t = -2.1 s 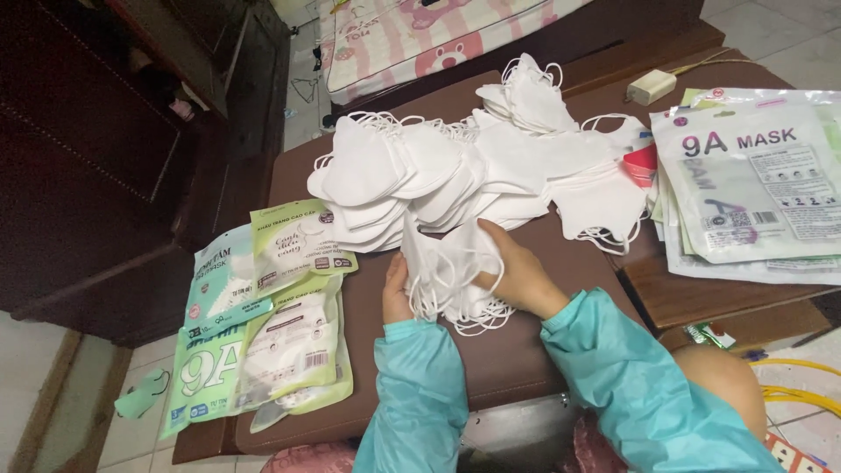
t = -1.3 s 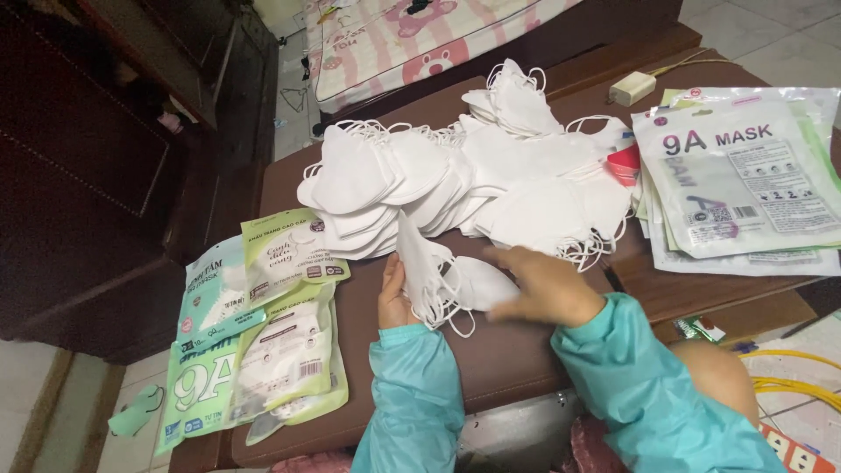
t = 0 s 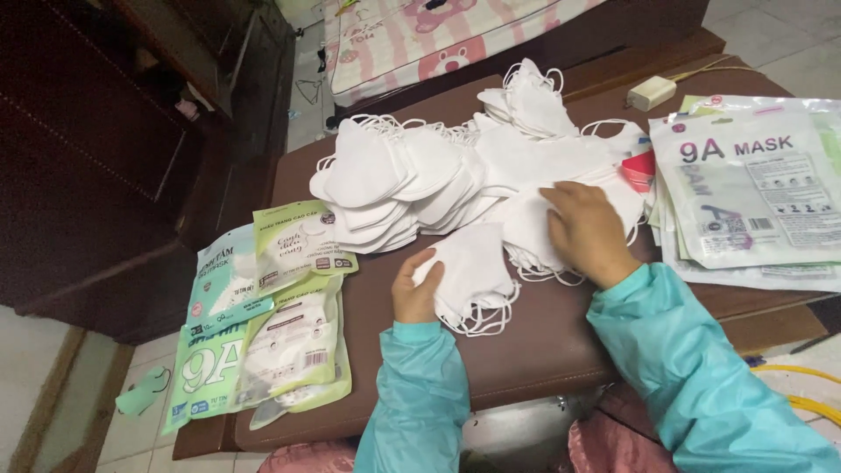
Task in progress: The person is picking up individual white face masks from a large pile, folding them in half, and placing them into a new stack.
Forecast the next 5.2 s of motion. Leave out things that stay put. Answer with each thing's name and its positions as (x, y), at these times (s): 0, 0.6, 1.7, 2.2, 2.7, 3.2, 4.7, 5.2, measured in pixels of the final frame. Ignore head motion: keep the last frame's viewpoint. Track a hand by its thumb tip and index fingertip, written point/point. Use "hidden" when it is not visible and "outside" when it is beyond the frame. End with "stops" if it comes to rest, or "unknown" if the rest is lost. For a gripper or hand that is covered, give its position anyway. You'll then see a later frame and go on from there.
stack of white face masks: (467, 276) (477, 290) stops
white face mask: (532, 223) (539, 226) (470, 263) (470, 263) hidden hidden hidden hidden
white face mask: hidden hidden (541, 224) (544, 229) (481, 258) (474, 269) hidden hidden
white face mask: hidden hidden hidden hidden hidden hidden (531, 230) (469, 266)
right hand: (554, 214)/(540, 192) (564, 211)/(573, 198) (565, 229)/(584, 187) (568, 220)/(576, 199) (504, 241)/(506, 232) (570, 217)/(592, 179) (558, 216)/(566, 207) (491, 258)/(495, 243)

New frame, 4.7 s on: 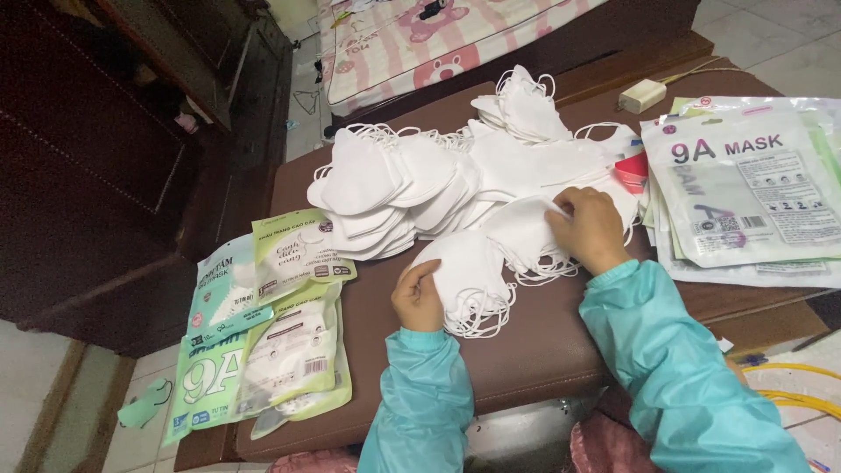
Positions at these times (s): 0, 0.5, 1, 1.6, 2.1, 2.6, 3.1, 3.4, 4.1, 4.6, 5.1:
white face mask: (526, 229) (465, 266) (461, 267) hidden hidden hidden hidden hidden hidden hidden hidden
white face mask: hidden hidden (532, 226) (470, 267) (466, 272) (466, 272) hidden hidden hidden hidden hidden
white face mask: hidden hidden hidden hidden (528, 229) (523, 218) (469, 270) (469, 270) (469, 270) hidden hidden
white face mask: hidden hidden hidden hidden hidden hidden (520, 232) (520, 232) (550, 214) (512, 238) (467, 270)
left hand: (428, 272)/(436, 262) (437, 262)/(430, 256) (430, 270)/(406, 246) (429, 263)/(433, 261) (435, 269)/(433, 255) (430, 261)/(435, 257) (436, 266)/(433, 260) (435, 263)/(435, 255) (427, 261)/(425, 252) (410, 264)/(399, 246) (435, 269)/(409, 240)
right hand: (552, 214)/(559, 205) (486, 257)/(490, 243) (551, 211)/(566, 176) (499, 237)/(500, 231) (553, 214)/(565, 187) (565, 188)/(567, 182) (538, 218)/(550, 193) (547, 221)/(552, 208) (590, 188)/(593, 181) (546, 203)/(545, 196) (559, 211)/(571, 188)

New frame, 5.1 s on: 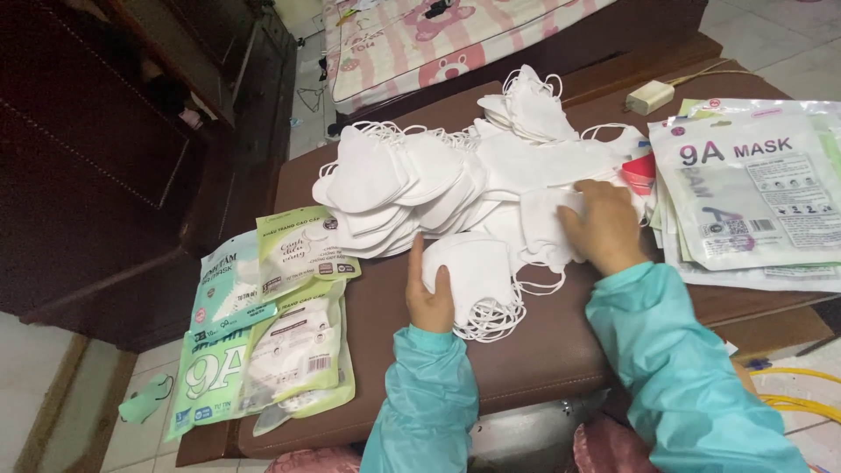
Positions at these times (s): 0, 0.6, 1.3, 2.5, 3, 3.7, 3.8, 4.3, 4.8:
stack of white face masks: (476, 284) (476, 284) (476, 284) (441, 266) (442, 262) (477, 280) stops
white face mask: (547, 221) (541, 213) (471, 268) hidden hidden hidden hidden hidden hidden
white face mask: hidden hidden hidden hidden (514, 244) (536, 226) (536, 226) (528, 230) (475, 272)
left hand: (440, 267)/(415, 237) (436, 259)/(441, 250) (436, 265)/(419, 242) (386, 261)/(393, 259) (402, 257)/(410, 244) (436, 270)/(442, 256) (436, 269)/(442, 256) (436, 263)/(438, 252) (440, 264)/(442, 257)
right hand: (565, 210)/(578, 188) (576, 191)/(576, 178) (544, 235)/(559, 201) (498, 249)/(513, 221) (508, 237)/(524, 203) (562, 219)/(577, 191) (560, 229)/(573, 204) (551, 209)/(560, 196) (555, 219)/(563, 194)

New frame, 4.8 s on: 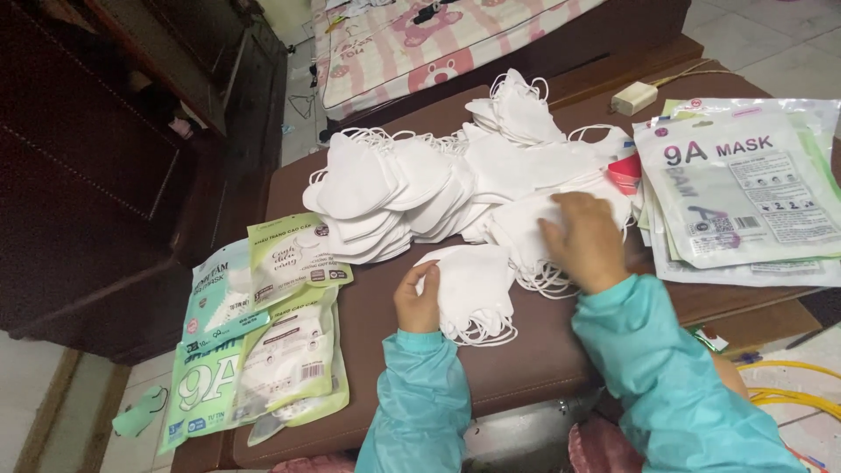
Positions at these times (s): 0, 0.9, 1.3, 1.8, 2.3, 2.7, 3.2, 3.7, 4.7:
white face mask: (523, 231) (534, 226) (472, 274) (468, 267) (468, 267) hidden hidden hidden hidden
white face mask: hidden hidden hidden (523, 231) (532, 230) (468, 266) (465, 267) (465, 267) hidden
white face mask: hidden hidden hidden hidden hidden hidden (523, 232) (533, 234) (478, 274)
right hand: (545, 223)/(552, 198) (571, 195)/(574, 187) (487, 254)/(487, 238) (541, 214)/(549, 193) (566, 205)/(569, 199) (504, 233)/(504, 225) (541, 230)/(552, 206) (572, 221)/(575, 208) (511, 247)/(511, 231)

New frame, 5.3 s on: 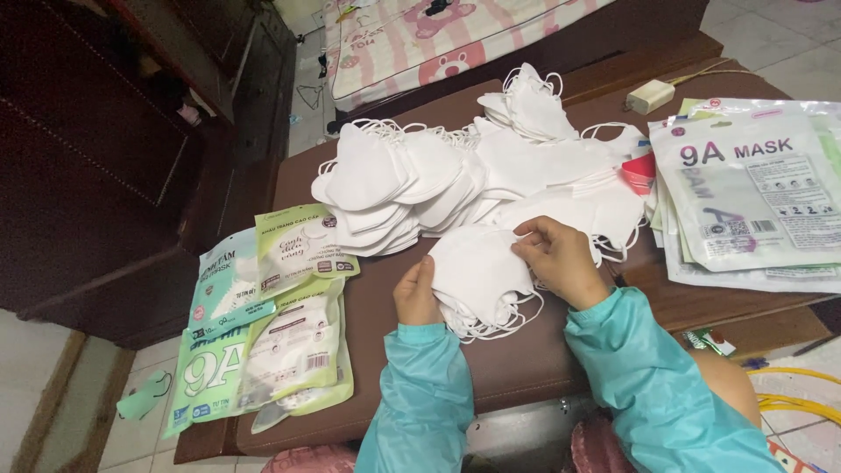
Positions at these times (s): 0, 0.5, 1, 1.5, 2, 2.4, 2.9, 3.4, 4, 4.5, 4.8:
white face mask: hidden hidden (538, 230) (522, 232) (468, 264) (468, 264) (468, 264) (468, 264) (468, 264) hidden hidden
white face mask: hidden hidden hidden hidden (543, 231) (543, 231) (543, 231) (543, 231) (537, 234) (478, 265) (470, 264)
left hand: (430, 256)/(440, 259) (430, 257)/(430, 249) (438, 269)/(441, 254) (440, 264)/(440, 255) (440, 267)/(425, 243) (434, 270)/(446, 263) (436, 271)/(447, 263) (437, 272)/(449, 265) (438, 269)/(442, 257) (454, 267)/(443, 257) (442, 268)/(429, 247)
right hand: (520, 249)/(520, 233) (506, 245)/(507, 226) (566, 229)/(595, 184) (574, 204)/(577, 193) (559, 232)/(573, 199) (588, 207)/(586, 200) (593, 229)/(590, 206) (581, 230)/(584, 211) (556, 227)/(554, 213) (528, 234)/(528, 207) (575, 231)/(583, 209)

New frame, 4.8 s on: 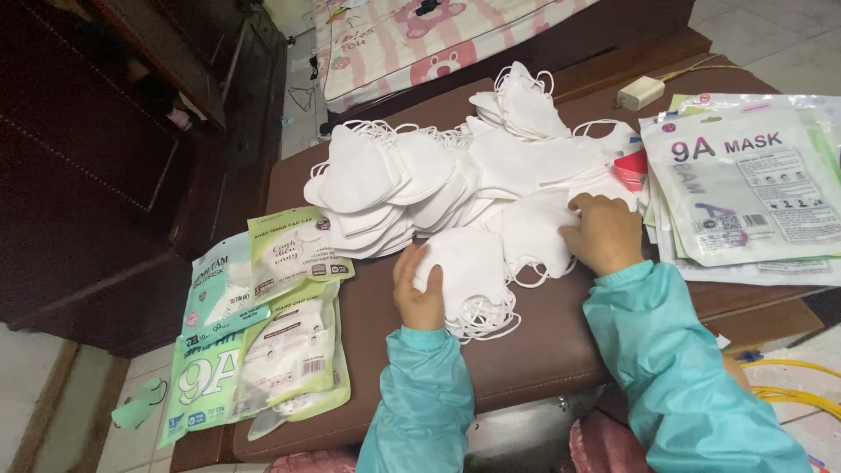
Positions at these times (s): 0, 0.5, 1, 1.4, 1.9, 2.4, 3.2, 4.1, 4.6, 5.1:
white face mask: (535, 233) (535, 233) (535, 230) (478, 263) (472, 267) hidden hidden hidden hidden hidden
white face mask: hidden hidden hidden hidden (531, 229) (476, 262) (465, 263) hidden hidden hidden
white face mask: hidden hidden hidden hidden hidden hidden (542, 202) (463, 265) (463, 265) hidden
white face mask: hidden hidden hidden (593, 208) (593, 208) (593, 208) (593, 208) (593, 208) (492, 233) (465, 269)
left hand: (436, 269)/(423, 248) (435, 271)/(442, 265) (435, 272)/(443, 268) (423, 257)/(437, 253) (433, 262)/(432, 262) (412, 257)/(431, 254) (426, 260)/(425, 256) (436, 266)/(392, 242) (419, 259)/(436, 252) (424, 258)/(426, 258)
right hand: (568, 230)/(575, 207) (568, 233)/(571, 204) (572, 210)/(574, 205) (512, 236)/(514, 225) (560, 235)/(568, 210) (514, 235)/(514, 222) (588, 176)/(593, 169) (598, 236)/(595, 210) (537, 247)/(514, 229) (504, 252)/(502, 236)

